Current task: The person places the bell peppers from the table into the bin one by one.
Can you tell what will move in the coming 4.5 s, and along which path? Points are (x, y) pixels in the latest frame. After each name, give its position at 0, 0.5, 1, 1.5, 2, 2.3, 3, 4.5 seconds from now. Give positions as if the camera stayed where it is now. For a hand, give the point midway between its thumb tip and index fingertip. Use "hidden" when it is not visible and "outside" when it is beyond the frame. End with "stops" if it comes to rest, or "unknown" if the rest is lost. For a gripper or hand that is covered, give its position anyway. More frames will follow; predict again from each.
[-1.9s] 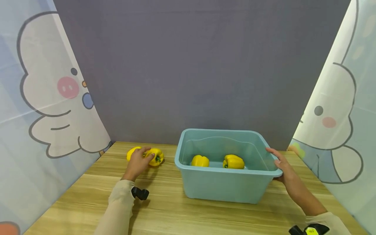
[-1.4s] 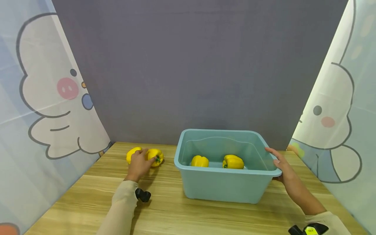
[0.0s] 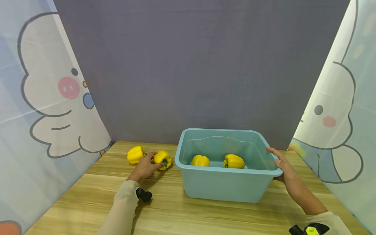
yellow bell pepper: (163, 160) (162, 161) (162, 162) (162, 159) (162, 156) (162, 155) (162, 154) (161, 151)
left hand: (158, 160) (157, 161) (158, 161) (158, 158) (158, 154) (159, 153) (159, 152) (157, 149)

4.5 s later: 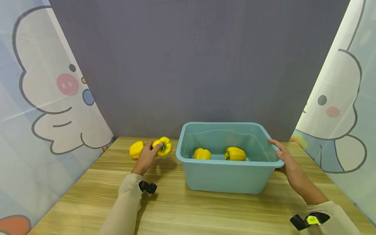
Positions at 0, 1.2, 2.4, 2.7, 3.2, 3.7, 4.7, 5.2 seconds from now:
yellow bell pepper: (163, 146) (161, 144) (167, 135) (169, 132) (171, 129) (176, 126) (193, 129) (197, 131)
left hand: (159, 144) (158, 142) (164, 133) (165, 130) (168, 127) (173, 123) (191, 126) (197, 128)

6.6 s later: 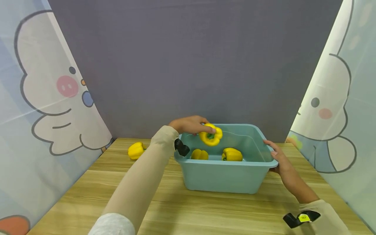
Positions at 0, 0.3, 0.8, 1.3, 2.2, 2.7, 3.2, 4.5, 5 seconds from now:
left hand: (213, 133) (217, 133) (221, 132) (221, 129) (197, 122) (187, 122) (176, 125) (146, 140) (137, 145)

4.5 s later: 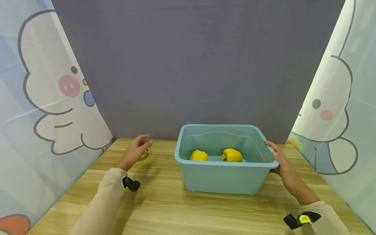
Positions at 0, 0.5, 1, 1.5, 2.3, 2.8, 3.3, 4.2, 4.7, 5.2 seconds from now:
left hand: (148, 140) (138, 145) (132, 145) (133, 146) (131, 147) (134, 147) (136, 148) stops

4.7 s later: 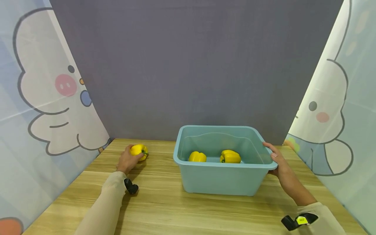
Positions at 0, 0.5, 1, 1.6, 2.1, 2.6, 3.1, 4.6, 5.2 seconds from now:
yellow bell pepper: (140, 152) (139, 153) (140, 153) (144, 150) (149, 147) (153, 144) (155, 139) (176, 134) (184, 135)
left hand: (134, 152) (134, 151) (135, 150) (138, 146) (143, 144) (147, 140) (148, 137) (172, 128) (182, 130)

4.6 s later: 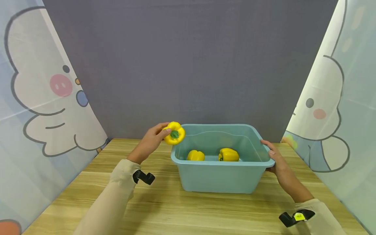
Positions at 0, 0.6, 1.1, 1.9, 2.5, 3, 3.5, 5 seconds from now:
yellow bell pepper: (174, 133) (182, 135) (187, 138) (195, 142) (200, 144) (204, 147) (208, 143) (220, 157)
left hand: (170, 127) (180, 129) (187, 132) (198, 136) (203, 139) (209, 142) (213, 137) (216, 127)

